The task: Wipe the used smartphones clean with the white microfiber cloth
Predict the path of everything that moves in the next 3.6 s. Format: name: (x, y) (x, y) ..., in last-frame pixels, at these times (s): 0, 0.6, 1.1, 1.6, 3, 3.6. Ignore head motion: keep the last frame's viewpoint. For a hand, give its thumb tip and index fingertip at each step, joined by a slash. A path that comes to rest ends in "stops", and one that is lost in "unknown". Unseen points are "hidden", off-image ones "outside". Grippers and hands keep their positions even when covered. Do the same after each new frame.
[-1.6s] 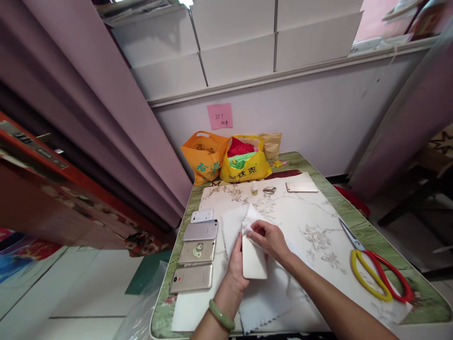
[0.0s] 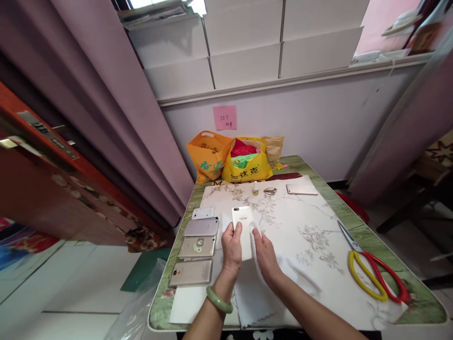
white smartphone with black screen: (243, 232) (249, 254) (238, 239) (234, 241) (251, 253) (252, 254)
left hand: (243, 224)/(244, 227) (249, 243)/(251, 240) (236, 237)/(238, 238) (231, 237)/(233, 240) (251, 259)/(252, 257) (250, 257)/(251, 258)
right hand: (255, 229)/(248, 231) (256, 228)/(250, 235) (257, 239)/(250, 239) (256, 232)/(245, 240) (256, 227)/(253, 233) (255, 228)/(252, 232)

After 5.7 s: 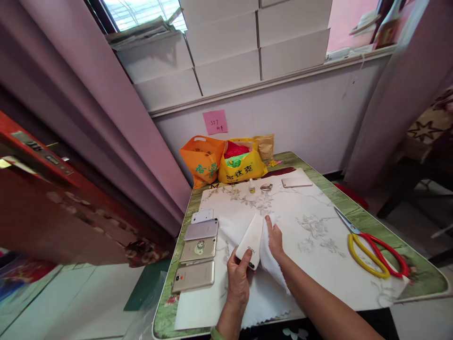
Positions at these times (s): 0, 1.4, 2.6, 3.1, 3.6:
white smartphone with black screen: (251, 241) (247, 234) (256, 238) (250, 232) (223, 230)
left hand: (250, 250)/(249, 244) (241, 233)/(240, 234) (241, 259)/(253, 241) (259, 243)/(240, 232) (232, 231)/(216, 220)
right hand: (267, 215)/(265, 226) (264, 216)/(261, 224) (274, 216)/(255, 226) unknown

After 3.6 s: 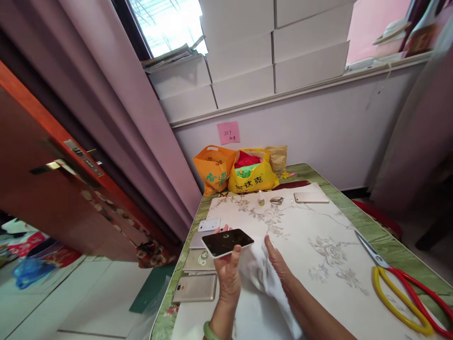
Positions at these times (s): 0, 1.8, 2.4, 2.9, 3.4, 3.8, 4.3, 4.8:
white smartphone with black screen: (227, 243) (241, 244) (253, 254) (257, 258) (257, 258) (258, 258) (256, 259) hidden
white microfiber cloth: hidden (266, 256) (274, 265) (275, 270) (270, 266) (273, 277) (273, 277) (274, 282)
left hand: (236, 246)/(222, 231) (240, 247)/(247, 245) (244, 244)/(257, 241) (245, 246)/(252, 239) unknown

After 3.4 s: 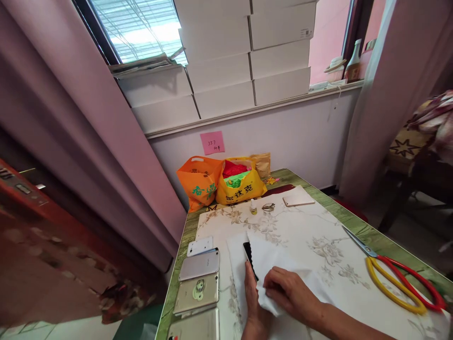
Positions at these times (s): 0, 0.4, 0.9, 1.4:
white microfiber cloth: (280, 281) (284, 294) (285, 295) (288, 300)
right hand: (268, 286)/(266, 289) (257, 246)/(255, 245) (255, 260)/(254, 260) (267, 283)/(268, 287)

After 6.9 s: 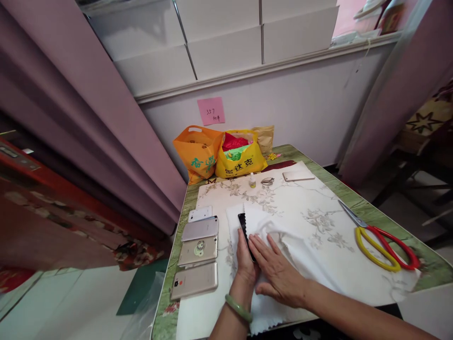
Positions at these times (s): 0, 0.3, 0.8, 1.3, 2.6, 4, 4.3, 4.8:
right hand: (253, 293)/(250, 244) (248, 235)/(247, 214) (264, 226)/(262, 224) (257, 253)/(253, 245) (250, 227)/(251, 229) (257, 240)/(251, 226) (242, 235)/(238, 215) (256, 245)/(251, 224)

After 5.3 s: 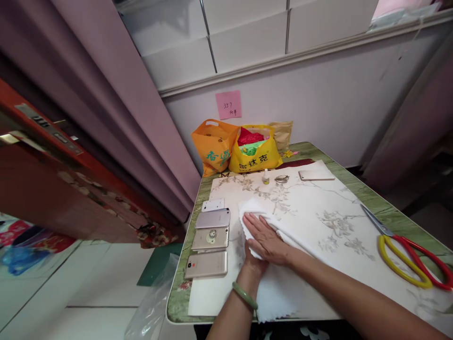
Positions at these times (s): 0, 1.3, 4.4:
white microfiber cloth: (277, 260) (282, 258) (284, 249)
left hand: (247, 230)/(256, 222) (257, 223)/(265, 217) (253, 220)/(265, 217)
right hand: (249, 241)/(243, 220) (264, 219)/(261, 208) (263, 227)/(260, 208)

